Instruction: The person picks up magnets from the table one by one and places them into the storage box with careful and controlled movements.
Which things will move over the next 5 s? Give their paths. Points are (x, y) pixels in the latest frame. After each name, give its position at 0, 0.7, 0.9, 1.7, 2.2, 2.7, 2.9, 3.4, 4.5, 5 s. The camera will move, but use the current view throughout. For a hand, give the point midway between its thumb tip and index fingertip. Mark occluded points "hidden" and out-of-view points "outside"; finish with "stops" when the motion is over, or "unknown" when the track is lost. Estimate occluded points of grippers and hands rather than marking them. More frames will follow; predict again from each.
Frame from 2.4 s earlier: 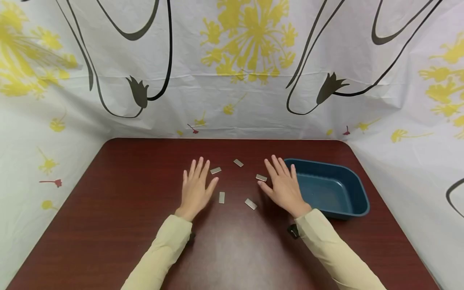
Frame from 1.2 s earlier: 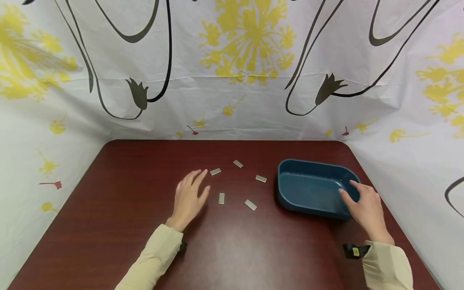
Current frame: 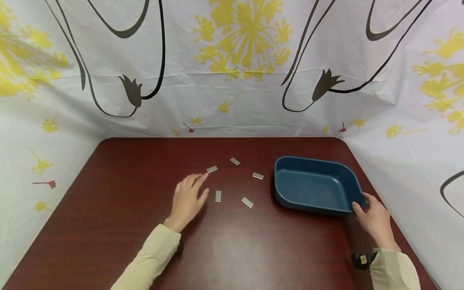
left hand: (211, 182) (218, 187) (219, 188) (222, 192) stops

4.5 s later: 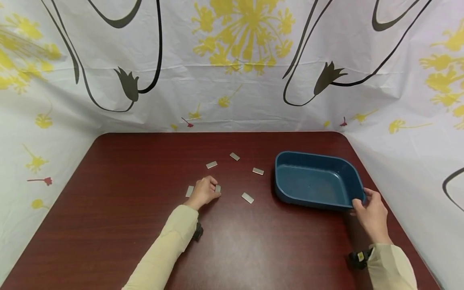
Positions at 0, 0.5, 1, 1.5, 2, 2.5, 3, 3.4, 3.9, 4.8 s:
small silver rectangular magnet: (218, 189) (218, 188) (224, 187) (239, 184) (258, 184) (278, 182) (288, 178) (297, 177) (304, 180) (304, 179)
left hand: (223, 190) (223, 189) (227, 186) (243, 182) (262, 183) (282, 179) (292, 175) (301, 174) (308, 179) (308, 176)

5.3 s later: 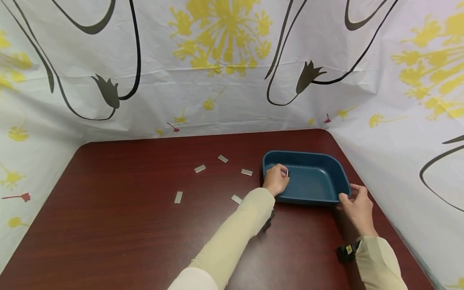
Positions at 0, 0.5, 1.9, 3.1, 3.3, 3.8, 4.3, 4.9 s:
small silver rectangular magnet: (288, 173) (287, 175) hidden (283, 185) stops
left hand: (292, 174) (292, 176) (298, 176) (290, 177) (288, 178) (276, 180) (266, 188) (255, 192)

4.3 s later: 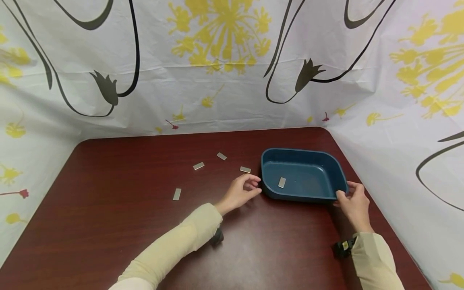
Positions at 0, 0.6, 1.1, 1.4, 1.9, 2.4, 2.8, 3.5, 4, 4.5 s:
left hand: (265, 186) (253, 190) (247, 193) (246, 194) (243, 196) stops

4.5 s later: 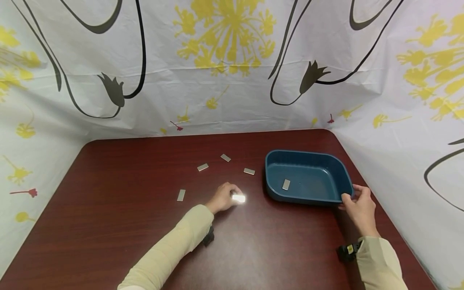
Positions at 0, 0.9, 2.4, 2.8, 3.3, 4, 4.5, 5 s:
small silver rectangular magnet: (239, 198) (240, 198) (240, 192) (239, 191) (242, 190) (247, 185) (253, 181) (259, 176)
left hand: (245, 199) (246, 200) (245, 194) (245, 192) (247, 191) (252, 186) (257, 181) (264, 178)

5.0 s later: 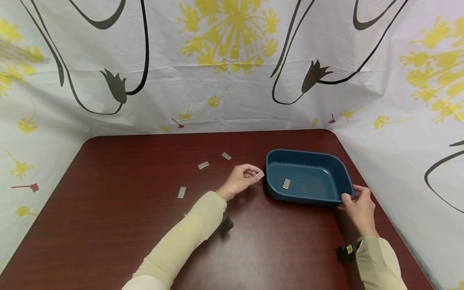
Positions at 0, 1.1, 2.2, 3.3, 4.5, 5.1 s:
small silver rectangular magnet: (260, 175) (288, 175) (295, 177) (297, 177) (301, 178) hidden
left hand: (264, 176) (291, 175) (299, 177) (303, 177) (306, 181) (306, 180)

